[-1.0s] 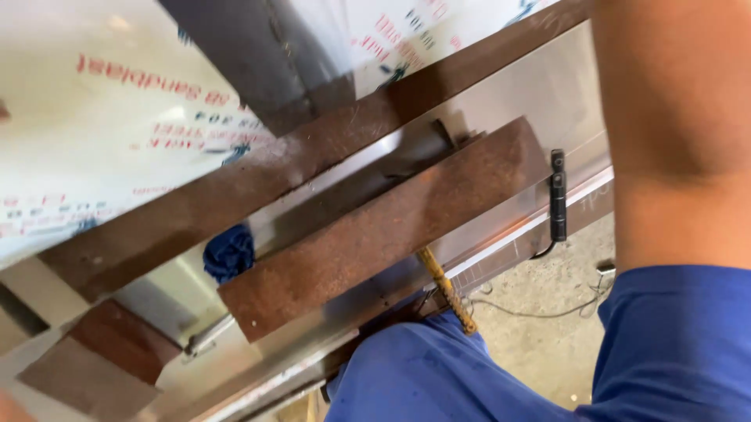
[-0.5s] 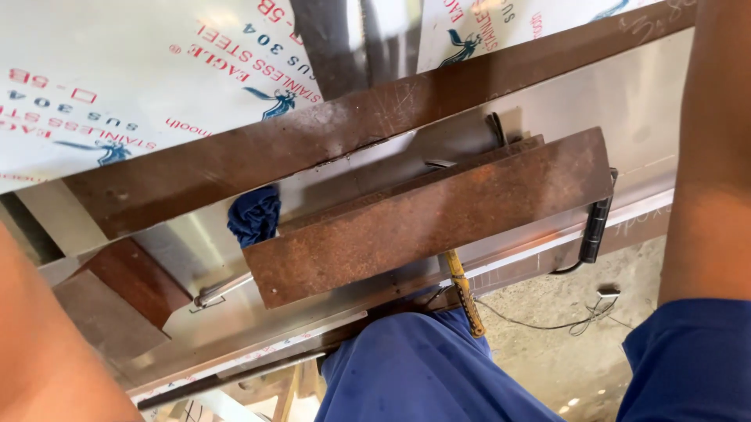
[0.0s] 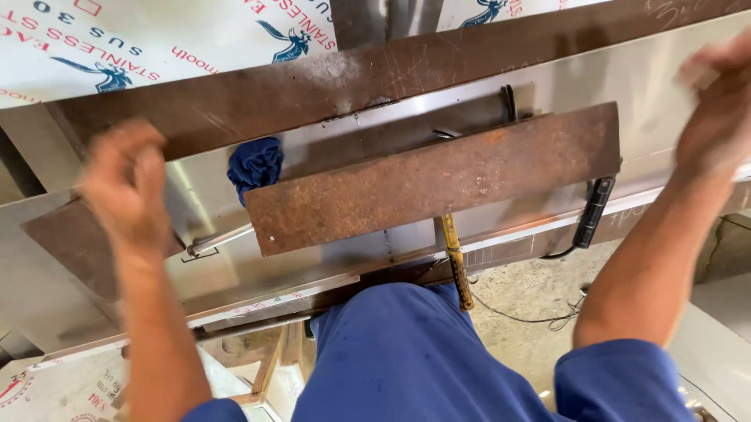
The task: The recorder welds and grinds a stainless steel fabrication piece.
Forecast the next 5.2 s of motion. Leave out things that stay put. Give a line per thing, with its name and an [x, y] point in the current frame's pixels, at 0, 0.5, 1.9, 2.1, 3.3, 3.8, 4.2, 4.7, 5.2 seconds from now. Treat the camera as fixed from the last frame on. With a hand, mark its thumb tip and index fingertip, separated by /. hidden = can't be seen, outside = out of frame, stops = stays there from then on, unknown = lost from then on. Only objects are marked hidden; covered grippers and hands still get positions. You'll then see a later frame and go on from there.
rusty steel I-beam: [434, 178] [430, 169] [420, 151] [386, 139] [338, 126] [354, 74] [353, 60] [356, 59] [355, 53]
left hand: [151, 148]/[151, 136] [233, 200]/[273, 184] [297, 155]/[288, 155] [257, 122]/[247, 154] [233, 121]/[221, 136] [214, 44]/[195, 74] [197, 14]/[168, 29] [156, 45]/[141, 97] [168, 13]/[176, 47]
right hand: outside/[719, 67] [598, 132]/[582, 113] [555, 95]/[571, 78] [518, 61]/[534, 47] [485, 44]/[488, 77] outside/[507, 7] outside/[524, 15] outside/[527, 6] outside

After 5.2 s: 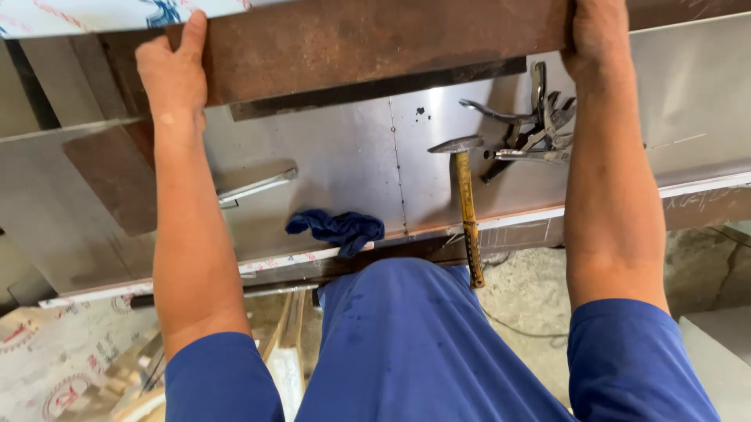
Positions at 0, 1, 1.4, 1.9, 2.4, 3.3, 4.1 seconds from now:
rusty steel I-beam: [378, 53] [380, 62] [387, 66] [377, 58] [372, 56] [361, 52] [345, 60]
left hand: [197, 15]/[204, 49] [198, 75]/[203, 61] [210, 91]/[210, 77] [203, 63]/[209, 55] [199, 58]/[211, 52] [190, 53]/[207, 48] [347, 173]/[344, 161]
right hand: outside [570, 40]/[567, 36] [571, 34]/[564, 23] [561, 1]/[548, 1] unknown

